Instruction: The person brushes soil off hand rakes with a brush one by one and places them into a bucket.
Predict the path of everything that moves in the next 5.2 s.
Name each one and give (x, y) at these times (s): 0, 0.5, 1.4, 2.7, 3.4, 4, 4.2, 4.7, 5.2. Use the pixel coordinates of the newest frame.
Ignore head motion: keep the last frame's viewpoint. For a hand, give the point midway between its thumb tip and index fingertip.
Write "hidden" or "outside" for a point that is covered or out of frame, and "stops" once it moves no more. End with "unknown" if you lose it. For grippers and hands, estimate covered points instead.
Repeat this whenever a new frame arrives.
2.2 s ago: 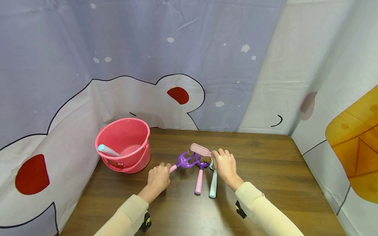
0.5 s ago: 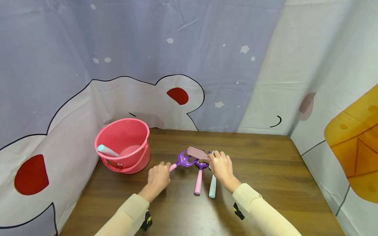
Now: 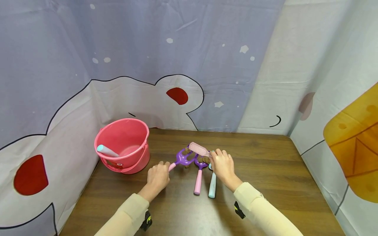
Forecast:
purple hand rake with pink handle: (176, 164) (179, 165) (176, 164) (173, 160) (177, 161) (180, 161) (181, 161) (185, 161) (186, 160)
left hand: (167, 170) (171, 171) (169, 170) (166, 166) (172, 167) (177, 168) (180, 169) (184, 168) (186, 167)

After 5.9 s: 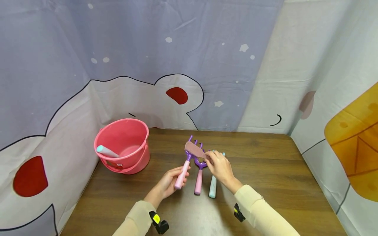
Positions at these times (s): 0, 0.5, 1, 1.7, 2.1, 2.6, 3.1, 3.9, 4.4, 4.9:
pink brush: (201, 154) (207, 150) (213, 146) (202, 158) (207, 154) (213, 148) (218, 147) (222, 151) (223, 153) (224, 154)
purple hand rake with pink handle: (187, 161) (190, 163) (189, 164) (190, 163) (191, 164) (192, 166) (189, 165) (183, 156) (173, 147) (155, 135)
left hand: (187, 167) (188, 169) (188, 171) (189, 170) (190, 171) (190, 172) (188, 172) (179, 162) (168, 151) (148, 140)
right hand: (206, 157) (211, 153) (216, 150) (206, 160) (210, 157) (216, 151) (221, 151) (226, 155) stops

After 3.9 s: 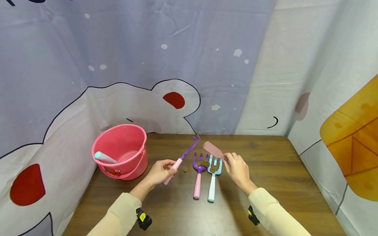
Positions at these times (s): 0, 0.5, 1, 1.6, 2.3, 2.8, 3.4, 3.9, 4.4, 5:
pink brush: (220, 154) (220, 156) (222, 157) (222, 157) (224, 157) (224, 157) (226, 158) stops
purple hand rake with pink handle: (180, 159) (171, 151) (153, 139) (126, 136) (116, 142) (118, 146) (123, 152) (123, 158) (120, 160) (116, 162)
left hand: (176, 166) (166, 155) (146, 144) (119, 141) (109, 148) (111, 151) (120, 152) (122, 155) (125, 144) (152, 144)
right hand: (224, 158) (225, 159) (226, 159) (227, 160) (228, 160) (229, 160) (230, 161) stops

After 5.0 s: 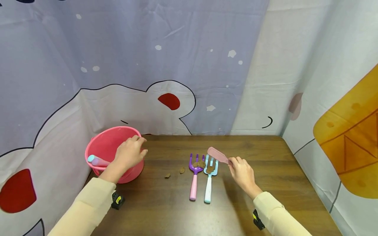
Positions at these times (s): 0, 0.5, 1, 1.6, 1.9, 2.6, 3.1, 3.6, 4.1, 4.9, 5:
pink brush: (224, 159) (224, 158) (224, 159) (224, 160) (223, 159) (222, 160) (223, 161) (223, 161) (222, 161) (213, 161) (210, 163)
purple hand rake with pink handle: (195, 176) (195, 176) (195, 176) (195, 176) (195, 176) (194, 175) (190, 173) (189, 173) (187, 171) (185, 168) (187, 167)
left hand: (147, 146) (167, 151) (180, 159) (189, 169) (192, 174) (193, 182) (187, 183) (184, 181) (181, 180) (179, 176) (180, 176)
right hand: (229, 162) (229, 162) (229, 163) (228, 163) (228, 164) (227, 165) (227, 165) (227, 165) (226, 165) (218, 165) (215, 166)

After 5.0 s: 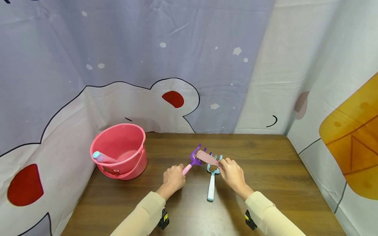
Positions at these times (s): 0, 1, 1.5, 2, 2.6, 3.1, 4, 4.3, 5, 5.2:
pink brush: (213, 161) (212, 162) (214, 161) (205, 161) (204, 161) (208, 160) (212, 158) (210, 158) (205, 162) (208, 161)
purple hand rake with pink handle: (190, 165) (183, 163) (180, 163) (184, 164) (189, 166) stops
left hand: (183, 174) (177, 170) (174, 170) (177, 172) (182, 173) stops
right hand: (219, 164) (217, 164) (219, 164) (211, 164) (209, 164) (214, 162) (217, 160) (215, 160) (211, 165) (214, 164)

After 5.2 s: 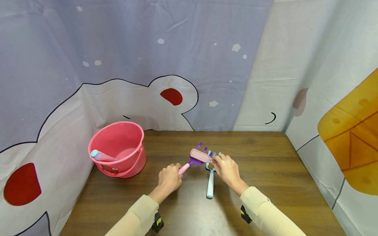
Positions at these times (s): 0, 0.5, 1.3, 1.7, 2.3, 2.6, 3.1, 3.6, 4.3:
pink brush: (207, 159) (209, 158) (215, 154) (212, 154) (202, 161) (208, 157) (213, 153) (221, 151) (220, 151)
right hand: (213, 161) (214, 160) (220, 156) (217, 157) (208, 164) (213, 161) (218, 157) (224, 155) (224, 156)

